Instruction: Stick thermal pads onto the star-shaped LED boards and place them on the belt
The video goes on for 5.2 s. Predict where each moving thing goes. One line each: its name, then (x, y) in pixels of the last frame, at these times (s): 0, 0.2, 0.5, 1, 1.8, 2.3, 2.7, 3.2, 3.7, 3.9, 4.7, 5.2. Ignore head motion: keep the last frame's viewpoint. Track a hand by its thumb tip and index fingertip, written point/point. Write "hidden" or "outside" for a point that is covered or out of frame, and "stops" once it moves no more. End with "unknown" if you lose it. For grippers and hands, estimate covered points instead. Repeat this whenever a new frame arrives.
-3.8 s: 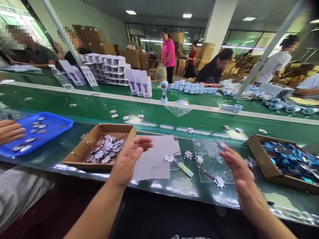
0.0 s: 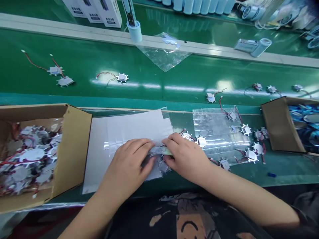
pale green utility knife: (163, 151) (178, 148) (181, 147) (217, 127) (223, 125) (223, 125) (223, 125) (223, 125) (223, 125) (223, 125) (223, 125) (218, 127)
star-shaped LED board with wire: (164, 166) (164, 166) (164, 166) (173, 155) (180, 155) (206, 172) (206, 175) (202, 173) (194, 167) (190, 168) (173, 165) (173, 165)
left hand: (152, 156)/(155, 145) (161, 155)/(162, 143) (162, 153)/(165, 146) (169, 157)/(170, 149) (174, 157)/(177, 152) (211, 184)/(192, 159) (213, 193)/(194, 166) (213, 199)/(190, 168) (206, 190)/(188, 166) (204, 191)/(194, 178) (150, 167)/(155, 158) (161, 169)/(166, 162)
right hand: (168, 155)/(166, 143) (175, 156)/(173, 142) (179, 154)/(176, 143) (210, 147)/(212, 134) (184, 158)/(182, 151) (204, 179)/(209, 171) (213, 186)/(219, 180) (212, 191)/(223, 189) (209, 189)/(211, 177) (205, 186)/(207, 188) (229, 136)/(231, 141) (217, 124)/(217, 122)

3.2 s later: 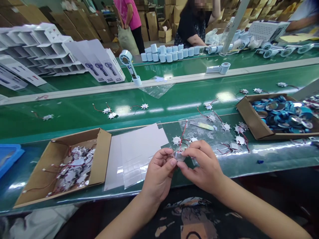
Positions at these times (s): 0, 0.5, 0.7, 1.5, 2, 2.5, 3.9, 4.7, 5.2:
pale green utility knife: (203, 125) (203, 125) (203, 125) (203, 125) (201, 129) (197, 122) (174, 151) (173, 150) (175, 146)
star-shaped LED board with wire: (178, 155) (177, 155) (177, 159) (167, 162) stops
left hand: (177, 160)/(170, 152) (175, 159)/(169, 152) (178, 164)/(175, 160) (148, 161)/(151, 154) (158, 165)/(161, 159) (158, 164)/(160, 160) (159, 152)/(160, 150) (154, 148)/(154, 149) (161, 151)/(162, 150)
right hand: (181, 162)/(184, 156) (180, 162)/(181, 153) (180, 162)/(181, 163) (208, 133)/(214, 138) (199, 126)/(201, 125) (199, 127)/(201, 120) (176, 152)/(172, 150) (177, 152)/(174, 148) (174, 152)/(164, 147)

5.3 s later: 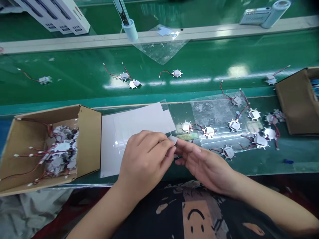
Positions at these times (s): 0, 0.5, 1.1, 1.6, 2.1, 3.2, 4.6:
pale green utility knife: (186, 137) (186, 137) (186, 137) (186, 137) (186, 137) (186, 137) (179, 141)
small grey thermal pad: (172, 139) (176, 135) (173, 144) (178, 153) (195, 141) (180, 157) hidden
left hand: (171, 149)/(173, 146) (170, 153)/(174, 146) (170, 147)/(170, 149) (170, 151)/(172, 153) (169, 159)/(171, 145) (175, 163)/(174, 151) (153, 79)/(160, 68)
right hand: (193, 148)/(174, 140) (193, 138)/(180, 136) (195, 156)/(176, 140) (206, 155)/(177, 149) (225, 144)/(195, 141) (205, 163)/(183, 155) (189, 143)/(185, 137)

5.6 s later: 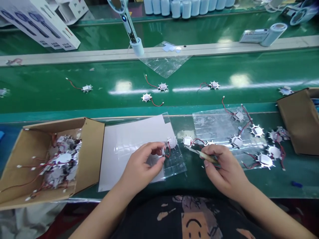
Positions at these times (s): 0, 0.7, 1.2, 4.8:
pale green utility knife: (203, 155) (172, 142) (197, 143) (199, 152)
star-shaped LED board with wire: (172, 143) (167, 155) (176, 172) (183, 164)
left hand: (161, 156)/(165, 146) (155, 158)/(155, 147) (151, 185)/(147, 187) unknown
right hand: (209, 161)/(207, 155) (176, 150)/(174, 139) (180, 155)/(185, 148) (187, 159)/(183, 149)

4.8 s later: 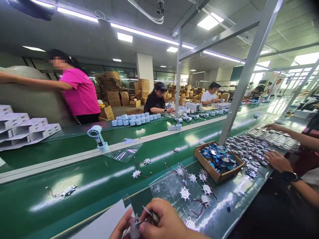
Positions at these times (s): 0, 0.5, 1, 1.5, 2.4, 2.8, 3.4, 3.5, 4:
pale green utility knife: (151, 214) (143, 210) (147, 211) (151, 217) (153, 210) (144, 205) (158, 198) (159, 195) (162, 191)
star-shaped LED board with wire: (135, 226) (128, 216) (130, 228) (133, 233) (134, 235) outside outside outside (148, 230)
right hand: (143, 229)/(140, 222) (135, 227)/(133, 220) (137, 226)/(137, 221) (138, 236)/(144, 232) (139, 222)/(139, 214) (134, 217)/(138, 227) (147, 210)/(142, 212) (149, 207)/(145, 208) (153, 198)/(150, 203)

